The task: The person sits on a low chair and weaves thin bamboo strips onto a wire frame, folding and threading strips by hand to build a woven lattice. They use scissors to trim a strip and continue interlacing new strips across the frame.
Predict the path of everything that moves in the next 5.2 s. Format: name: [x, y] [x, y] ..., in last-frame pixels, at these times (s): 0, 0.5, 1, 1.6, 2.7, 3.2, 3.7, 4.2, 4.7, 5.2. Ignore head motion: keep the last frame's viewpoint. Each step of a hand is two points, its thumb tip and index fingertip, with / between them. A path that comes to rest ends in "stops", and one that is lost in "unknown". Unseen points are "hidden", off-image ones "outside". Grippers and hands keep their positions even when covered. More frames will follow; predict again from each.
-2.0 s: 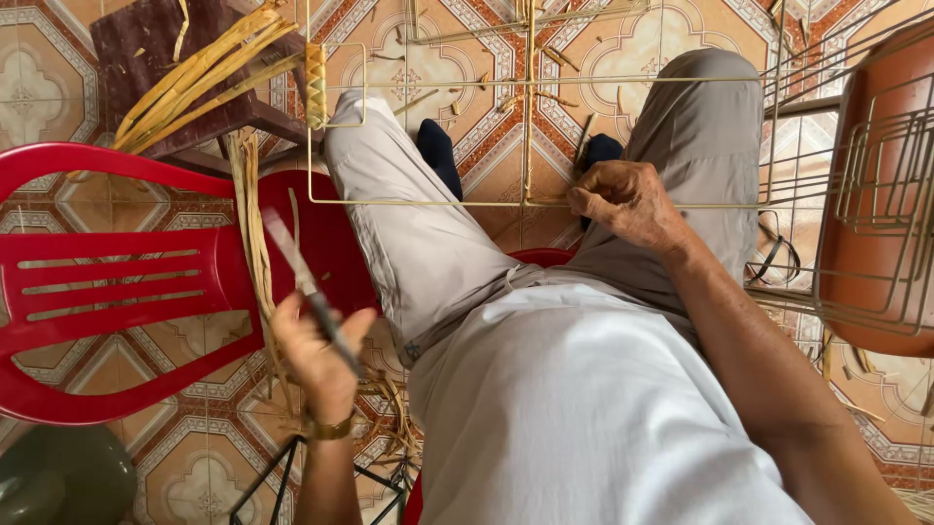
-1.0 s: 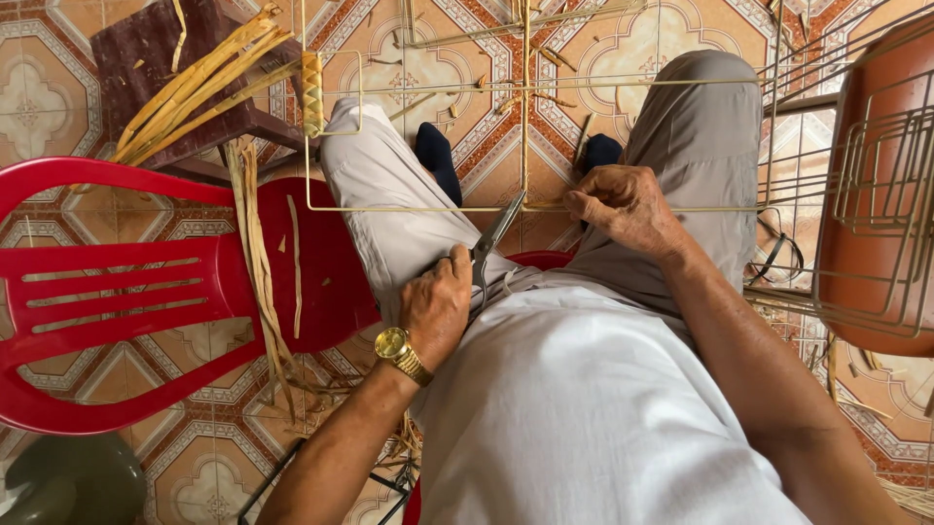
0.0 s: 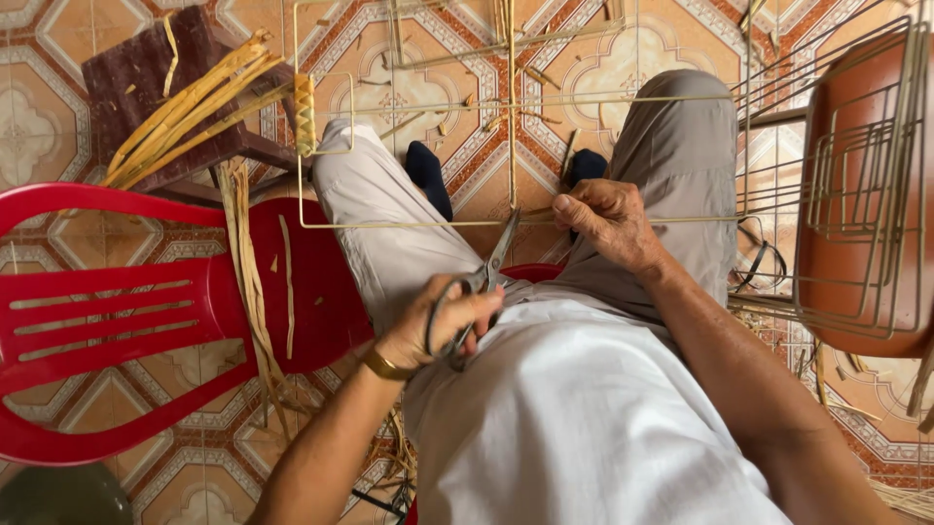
large metal scissors: [486, 274] [415, 217] [444, 221] [373, 266] [288, 175] [237, 117] [247, 52] [344, 26] [480, 70] [371, 32]
wire frame with woven handle and wrapped crossbar: [512, 117] [506, 121] [502, 133] [505, 151] outside outside outside outside outside outside
left hand: [495, 297]/[498, 313] [422, 246]/[397, 211] [435, 254]/[417, 215] [393, 254]/[353, 231] [339, 183]/[296, 164] [299, 135]/[248, 109] [303, 65]/[254, 34] [353, 56]/outside [426, 96]/[460, 13] [400, 52]/[383, 4]
right hand: [562, 201]/[565, 218] [560, 214]/[568, 223] [510, 251]/[492, 124] [501, 238]/[442, 118] [627, 54]/[598, 39] [644, 60]/[599, 93] [624, 83]/[603, 87] [612, 66]/[596, 72] [609, 80]/[592, 84] [612, 81]/[595, 84]

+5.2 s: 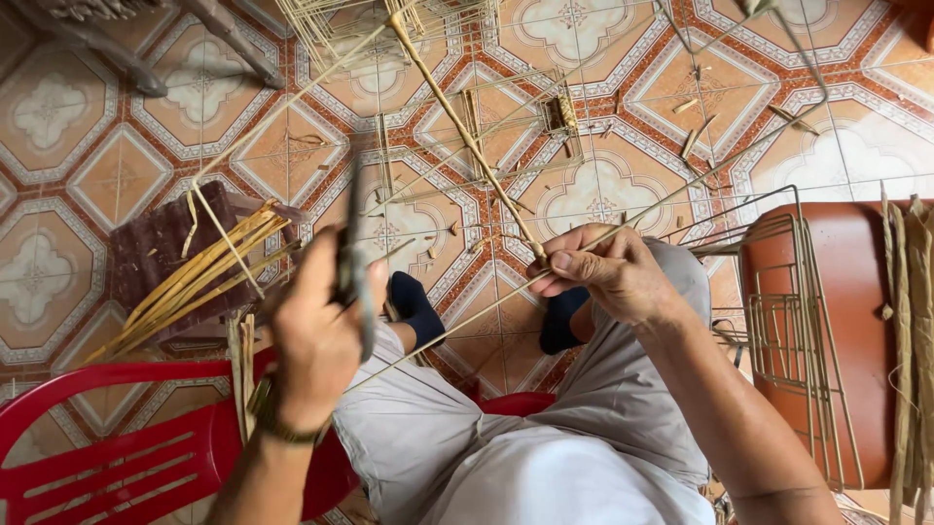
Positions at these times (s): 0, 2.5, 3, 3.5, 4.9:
bare wire basket frame: hidden [704, 238] [704, 238] [704, 238] [678, 248]
thin pale strip: hidden hidden [868, 349] [509, 275] [342, 313]
right hand: [559, 255]/[546, 252] [834, 318]/[851, 313] [855, 329]/[855, 324] [597, 359]/[586, 341] [735, 261]/[746, 251]

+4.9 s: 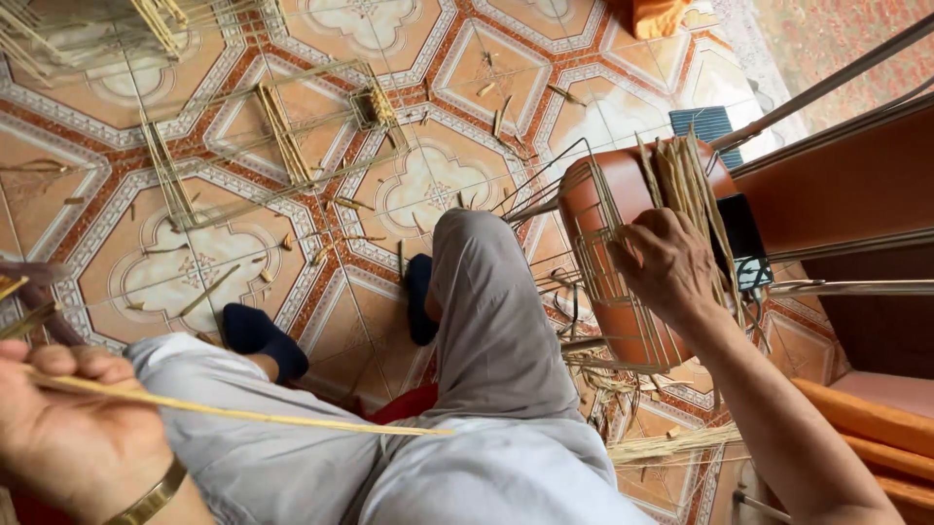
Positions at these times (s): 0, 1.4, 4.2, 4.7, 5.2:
bare wire basket frame: [598, 262] [568, 255] hidden hidden [450, 201]
thin pale strip: [219, 410] [251, 442] hidden hidden outside
left hand: outside/[39, 379] [87, 354]/[115, 350] [45, 347]/[47, 340] [16, 344]/[6, 335] [6, 345]/outside
right hand: [614, 243]/[620, 231] [594, 226]/[581, 222] unknown

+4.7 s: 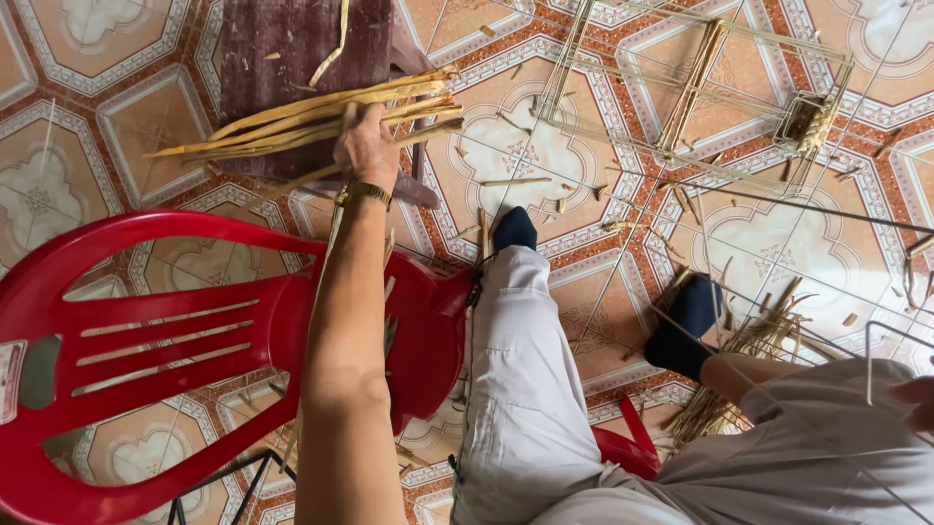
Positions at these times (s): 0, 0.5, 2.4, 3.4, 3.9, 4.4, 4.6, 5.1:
large metal scissors: [388, 338] [388, 338] [388, 338] [388, 338] [388, 338] [371, 341] [348, 354] [321, 370]
bare wire basket frame: hidden [789, 315] [772, 325] [584, 482] stops
long golden strip with dark tip: [314, 111] [314, 111] [327, 118] outside hidden hidden hidden outside
bunch of golden strips: [309, 128] [304, 133] [304, 145] [308, 203] stops
left hand: [383, 121]/[384, 109] [379, 118]/[377, 101] [360, 105]/[382, 80] [637, 384]/[639, 383] [346, 406]/[350, 397] [354, 413]/[347, 406] [346, 424]/[335, 412] [352, 476]/[336, 450]

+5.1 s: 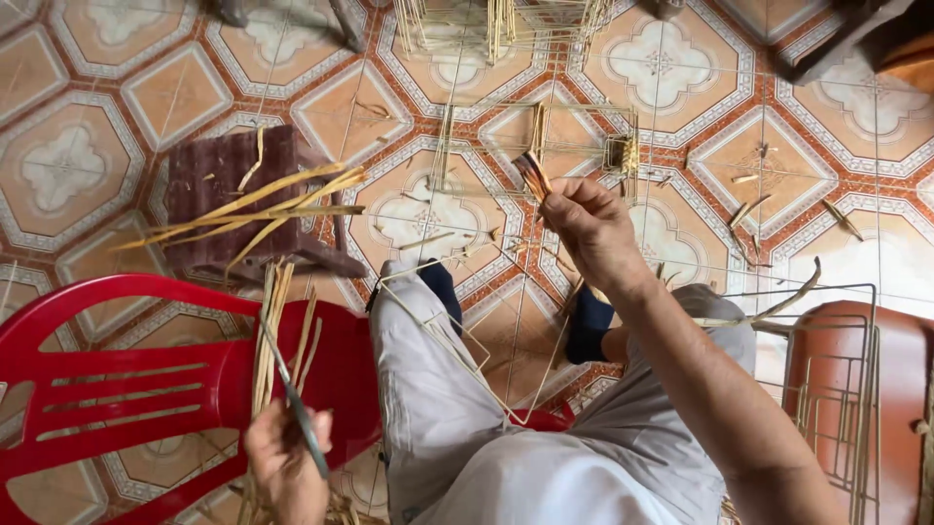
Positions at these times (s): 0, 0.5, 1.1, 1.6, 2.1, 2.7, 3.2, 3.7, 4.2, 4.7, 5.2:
large metal scissors: [292, 394] [514, 227] [526, 231] [515, 209] [466, 57] [576, 321] [540, 305] [316, 381] [342, 391] stops
bare wire basket frame: [489, 335] [489, 335] [489, 335] [489, 335] [489, 335] [489, 335] [489, 335] [489, 335] [489, 335] [486, 304] [555, 273]
long golden strip with dark tip: [576, 270] [563, 296] [570, 304] [542, 188] [605, 272] [700, 181] [703, 206] [634, 230] [477, 267] [218, 264] [374, 279]
left hand: [320, 422]/[302, 404] [530, 258]/[504, 207] [537, 254]/[521, 210] [549, 235]/[532, 187] [516, 24]/outside [605, 341]/[589, 299] [561, 296]/[548, 277] [332, 392]/[304, 381] [389, 334]/[394, 293] [216, 246]/[232, 226] [351, 288]/[344, 275]
right hand: [554, 201]/[547, 198] [545, 183]/[542, 178] [545, 197]/[544, 186] [557, 201]/[556, 187] [591, 254]/[584, 253] [783, 169]/[755, 164] [743, 192]/[719, 187] [626, 217]/[635, 181] [502, 396]/[490, 374] [485, 385]/[495, 323] [633, 248]/[603, 233]

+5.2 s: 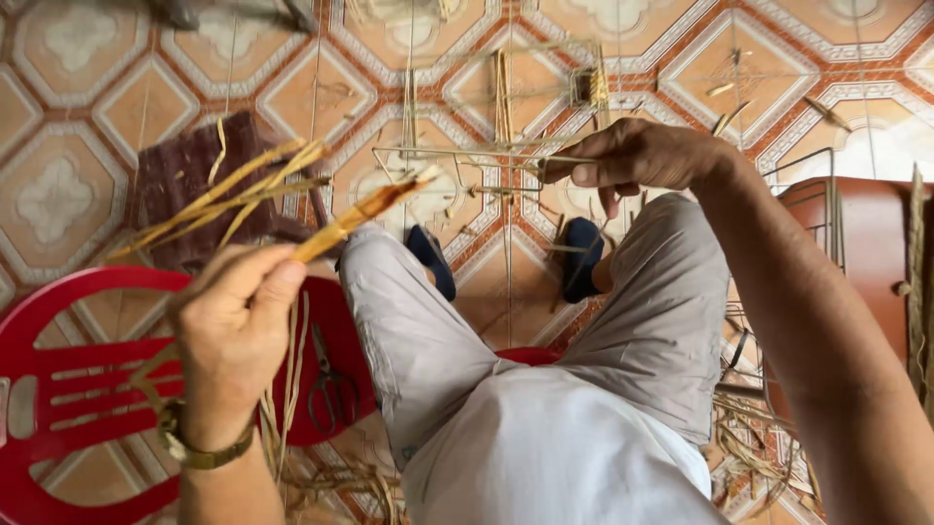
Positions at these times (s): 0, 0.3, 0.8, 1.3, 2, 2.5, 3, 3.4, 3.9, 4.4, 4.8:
bare wire basket frame: [508, 219] [526, 215] [531, 208] [531, 208] [531, 208] [531, 208] [546, 198] [529, 196] [533, 196] [537, 194] [540, 193]
long golden strip with dark tip: [314, 245] [357, 238] [424, 207] [332, 240] [430, 149] [434, 103] [345, 112] [413, 210] [442, 189] [527, 36] [529, 38]
left hand: [292, 257]/[284, 246] [354, 248]/[347, 228] [425, 206]/[420, 197] [442, 203]/[439, 205] [525, 208]/[524, 216] [531, 198]/[519, 204] [511, 148]/[512, 129] [523, 136]/[532, 122] [551, 123]/[550, 113] [557, 72]/[548, 84] outside
right hand: [575, 178]/[549, 172] [609, 153]/[575, 151] [577, 173]/[586, 116] [562, 200]/[539, 200] [566, 216]/[554, 234] [560, 235]/[552, 233] [599, 124]/[597, 101] [564, 148]/[554, 118] [551, 154]/[550, 132] [553, 153]/[550, 139] [552, 176]/[554, 167]

